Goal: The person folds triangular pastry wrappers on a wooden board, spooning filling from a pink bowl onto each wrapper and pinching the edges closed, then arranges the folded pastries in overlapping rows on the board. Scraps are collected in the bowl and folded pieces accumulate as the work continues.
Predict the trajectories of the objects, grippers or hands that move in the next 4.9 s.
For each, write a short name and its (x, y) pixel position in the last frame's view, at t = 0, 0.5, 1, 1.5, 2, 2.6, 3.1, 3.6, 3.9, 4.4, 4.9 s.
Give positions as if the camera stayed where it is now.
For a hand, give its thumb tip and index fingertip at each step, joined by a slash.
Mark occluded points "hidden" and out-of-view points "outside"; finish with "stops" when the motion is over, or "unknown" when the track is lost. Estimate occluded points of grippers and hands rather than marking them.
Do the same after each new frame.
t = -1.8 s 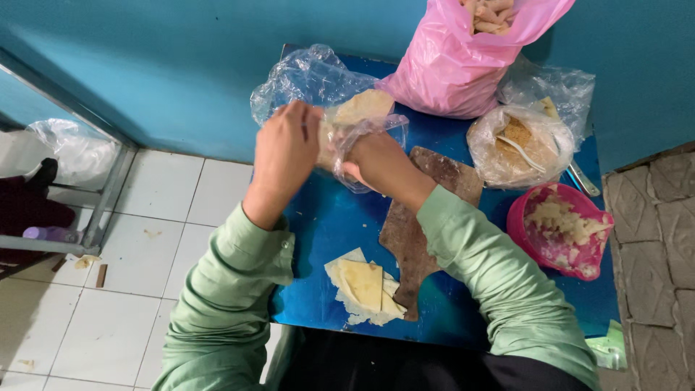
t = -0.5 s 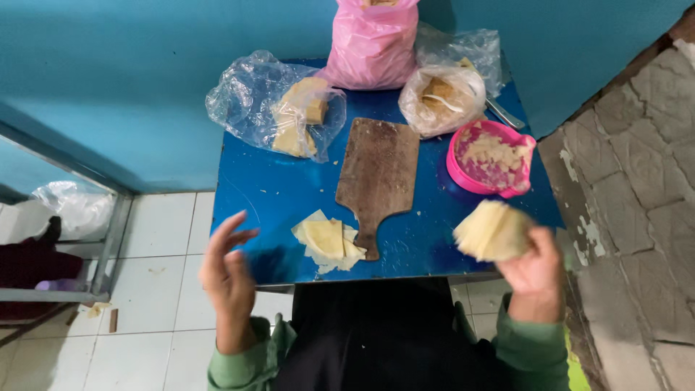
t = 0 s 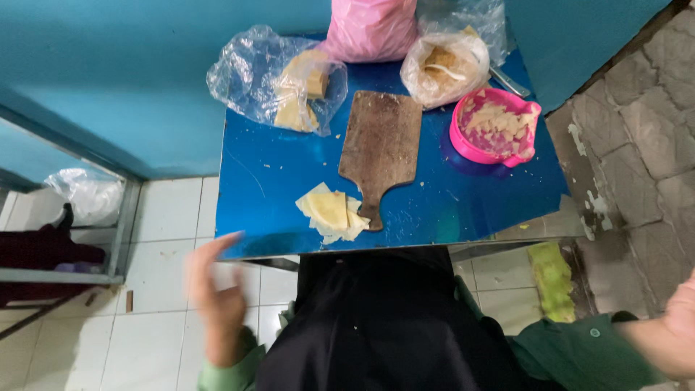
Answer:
wooden cutting board: (381, 148) (385, 146) (373, 166) (373, 166) (373, 166) (381, 167) (394, 167) stops
thick stack of pastry wrappers: (579, 208) (693, 230) (509, 199) (375, 142) (320, 117) (329, 112) stops
thin stack of pastry wrappers: (329, 210) (329, 210) (329, 210) (340, 214) (338, 211) (335, 214) (352, 181) (366, 130) (371, 134) stops
left hand: (238, 259)/(232, 239) (384, 232)/(395, 211) (373, 243)/(368, 224) (333, 209)/(336, 192) (337, 214)/(337, 198) (333, 213)/(335, 200) (343, 166)/(340, 158) (351, 102)/(372, 98) (362, 130)/(368, 90) (368, 122)/(362, 93) (370, 128)/(364, 92)

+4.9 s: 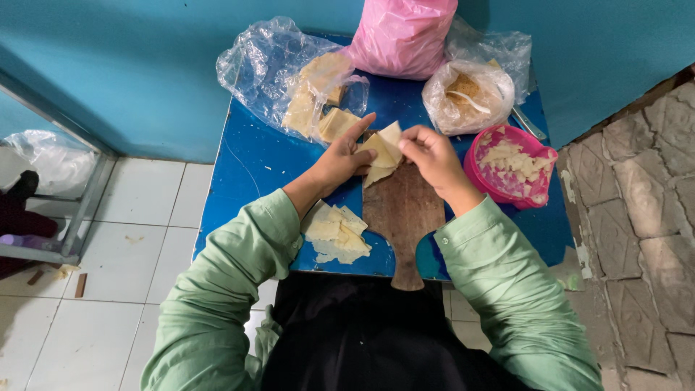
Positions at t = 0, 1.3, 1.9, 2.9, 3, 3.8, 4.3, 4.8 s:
thin stack of pastry wrappers: (379, 155) (380, 161) (366, 133) (377, 153) (378, 157) (367, 139) (383, 168) (364, 146)
left hand: (381, 152)/(379, 111) (374, 161)/(371, 105) (351, 137)/(341, 89) (376, 149)/(368, 100) (379, 150)/(372, 102) (362, 131)/(347, 88) (386, 169)/(390, 121) (365, 148)/(360, 99)
right hand: (398, 138)/(396, 137) (389, 157)/(391, 151) (408, 149)/(408, 146) (384, 159)/(392, 147) (390, 153)/(395, 145) (394, 170)/(397, 163) (400, 151)/(404, 147) (402, 165)/(407, 166)

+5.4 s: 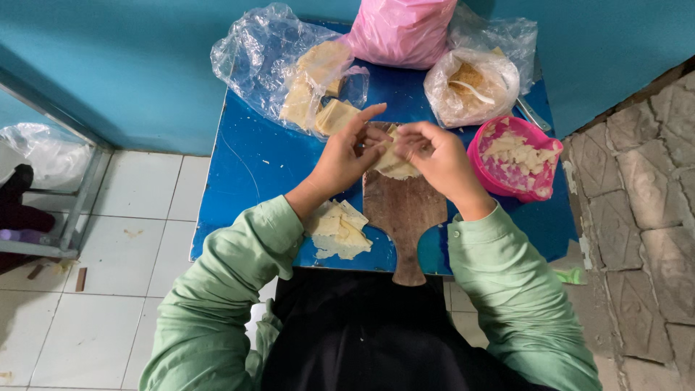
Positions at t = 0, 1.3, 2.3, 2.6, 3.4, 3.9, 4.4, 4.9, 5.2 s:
thick stack of pastry wrappers: (337, 117) (337, 117) (345, 118) (353, 119) (378, 116) (410, 124) (387, 142) (303, 83) (300, 82)
thin stack of pastry wrappers: (391, 147) (398, 160) (387, 161) stops
left hand: (382, 149)/(383, 106) (388, 176)/(391, 127) (340, 109)/(330, 108) (337, 110)/(337, 109) (378, 126)/(360, 108) (387, 128)/(406, 130) (393, 150)/(401, 135) (300, 90)/(284, 68) (300, 88)/(283, 67)
right hand: (398, 149)/(400, 137) (420, 174)/(422, 171) (409, 164)/(414, 155) (407, 174)/(420, 171) (424, 142)/(429, 139) (408, 134)/(415, 120) (406, 136)/(417, 122) (334, 100)/(343, 98) (324, 104)/(334, 92)

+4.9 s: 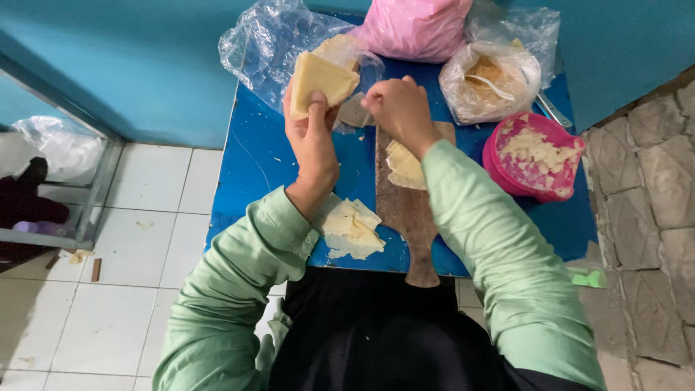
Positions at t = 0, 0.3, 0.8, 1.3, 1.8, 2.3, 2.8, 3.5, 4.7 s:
thick stack of pastry wrappers: (321, 84) (322, 83) (349, 97) (358, 103) (377, 113) (407, 145) (413, 152) (389, 127) (397, 133)
single triangular pastry wrapper: (354, 111) (353, 109) (416, 169) (417, 169) (415, 169) (417, 188) (417, 188) hidden hidden
single triangular pastry wrapper: hidden hidden hidden hidden hidden hidden hidden (417, 191) (412, 175)
left hand: (317, 89)/(299, 66) (316, 87)/(299, 65) (346, 104)/(332, 76) (354, 106)/(344, 80) (374, 118)/(371, 93) (406, 154)/(402, 133) (393, 141)/(413, 131) (366, 110)/(380, 103) (375, 117)/(388, 110)
right hand: (351, 99)/(360, 97) (340, 103)/(350, 91) (434, 175)/(431, 152) (437, 186)/(439, 181) (416, 198)/(418, 193) (429, 167)/(435, 156) (424, 151)/(435, 142) (422, 180)/(421, 175) (430, 179)/(431, 170)

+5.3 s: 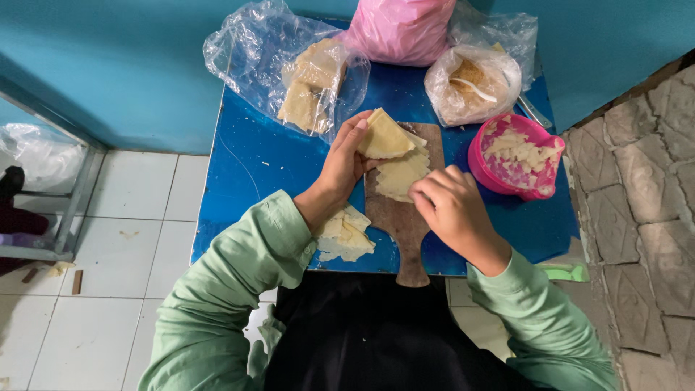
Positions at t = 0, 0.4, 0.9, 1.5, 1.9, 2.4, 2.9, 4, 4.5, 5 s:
thick stack of pastry wrappers: (383, 136) (383, 136) (395, 144) (390, 139) (388, 139) (403, 152) (403, 156) (397, 150) (395, 153) (382, 140)
single triangular pastry wrapper: (402, 178) (401, 182) (401, 187) (401, 187) (402, 191) (402, 198) (402, 198) hidden hidden hidden
single triangular pastry wrapper: hidden hidden hidden hidden hidden hidden hidden hidden (418, 159) (396, 209)
left hand: (361, 120)/(375, 113) (362, 120)/(375, 112) (372, 129)/(392, 118) (363, 132)/(378, 116) (363, 133)/(379, 116) (383, 159)/(403, 129) (397, 168)/(404, 133) (390, 154)/(393, 124) (394, 154)/(396, 128) (380, 137)/(379, 117)
right hand: (415, 196)/(416, 195) (408, 210)/(413, 207) (411, 182)/(414, 161) (419, 204)/(417, 200) (408, 221)/(413, 202) (417, 176)/(416, 163) (419, 173)/(419, 168) (410, 211)/(416, 200) (430, 164)/(438, 161) (416, 208)/(416, 201)

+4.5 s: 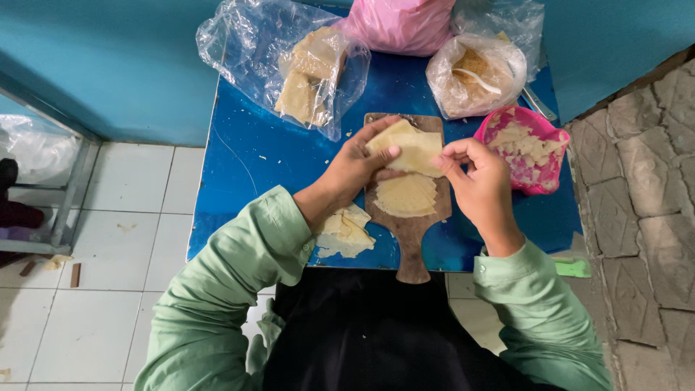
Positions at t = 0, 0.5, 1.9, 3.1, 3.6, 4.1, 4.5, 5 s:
thick stack of pastry wrappers: (397, 146) (384, 133) (409, 180) (357, 205) (376, 214) (371, 220) (339, 182) (335, 130)
single triangular pastry wrapper: (421, 152) (398, 203) hidden hidden hidden hidden hidden hidden
left hand: (396, 147)/(398, 120) (382, 129)/(381, 108) (387, 176)/(394, 148) (342, 212)/(335, 180) (363, 222)/(355, 189) (364, 226)/(354, 194) (327, 186)/(315, 154) (327, 117)/(325, 93)
right hand: (434, 157)/(442, 154) (419, 202)/(418, 196) (445, 191)/(453, 182) (416, 215)/(425, 215) (414, 219)/(425, 207) (421, 223)/(427, 223) (426, 227)/(434, 222) (425, 229)/(434, 225)

